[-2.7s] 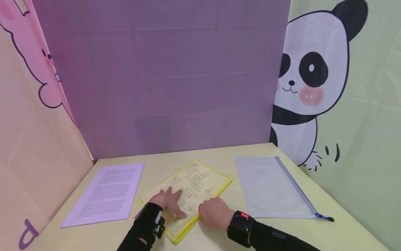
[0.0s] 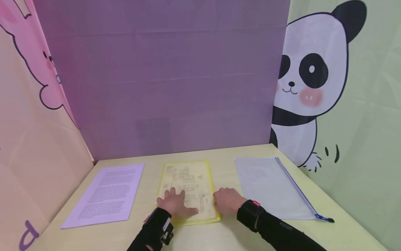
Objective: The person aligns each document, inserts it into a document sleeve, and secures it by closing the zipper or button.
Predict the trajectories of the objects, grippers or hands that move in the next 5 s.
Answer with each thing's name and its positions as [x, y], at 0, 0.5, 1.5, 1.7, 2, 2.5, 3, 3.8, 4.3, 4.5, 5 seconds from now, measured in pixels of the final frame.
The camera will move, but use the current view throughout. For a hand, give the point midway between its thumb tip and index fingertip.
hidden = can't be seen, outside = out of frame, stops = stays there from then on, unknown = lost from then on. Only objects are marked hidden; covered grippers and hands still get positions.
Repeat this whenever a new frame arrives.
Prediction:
right hand: [218, 203] [219, 199] [222, 206] [222, 206] [223, 209] [225, 213] [226, 216] [227, 215] [222, 207] [218, 205] [205, 215]

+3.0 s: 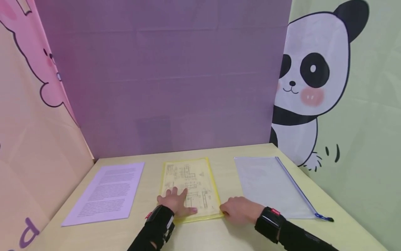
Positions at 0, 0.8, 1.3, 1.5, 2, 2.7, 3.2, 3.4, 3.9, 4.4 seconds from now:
yellow zipper sleeve with diagram sheet: [190, 189] [190, 189] [190, 189] [189, 189] [189, 188] [189, 189] [189, 189] [188, 188] [178, 189] [170, 189]
left hand: [192, 200] [192, 200] [192, 199] [192, 199] [192, 199] [191, 199] [192, 200] [192, 200] [183, 201] [177, 197]
right hand: [227, 215] [228, 214] [223, 206] [219, 204] [205, 214] [204, 213] [204, 214] [204, 213] [193, 212] [183, 208]

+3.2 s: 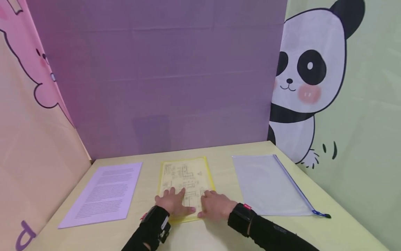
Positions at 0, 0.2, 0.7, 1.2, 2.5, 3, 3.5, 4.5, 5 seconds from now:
yellow zipper sleeve with diagram sheet: [187, 188] [187, 189] [178, 190] [171, 190] [166, 188] [159, 187] stops
clear sleeve with blue zipper: [267, 183] [267, 183] [267, 183] [267, 183] [267, 183] [267, 183] [267, 183] [244, 181] [227, 183]
left hand: [190, 200] [190, 199] [181, 201] [175, 197] [172, 195] stops
right hand: [203, 213] [202, 212] [192, 211] [181, 208] [228, 179] [274, 175] [287, 184] [265, 179] [248, 180]

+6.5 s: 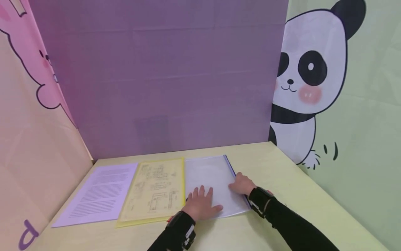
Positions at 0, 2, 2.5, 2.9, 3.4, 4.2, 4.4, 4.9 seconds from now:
left hand: [216, 197] [221, 201] [223, 203] [224, 206] [223, 207] unknown

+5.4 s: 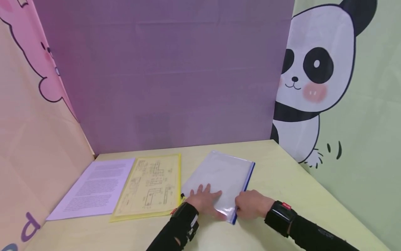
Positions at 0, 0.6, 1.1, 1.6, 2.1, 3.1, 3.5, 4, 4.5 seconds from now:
right hand: [242, 210] [243, 204] [243, 204] [243, 200] [244, 198] [246, 193] [247, 190] [248, 191] [251, 195]

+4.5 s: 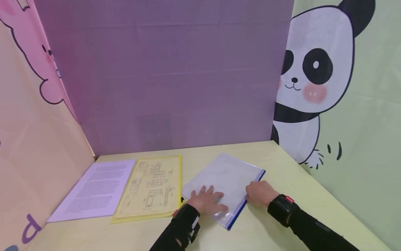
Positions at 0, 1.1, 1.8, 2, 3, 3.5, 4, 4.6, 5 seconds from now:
right hand: [251, 196] [256, 196] [257, 194] [258, 194] [260, 191] [262, 189] stops

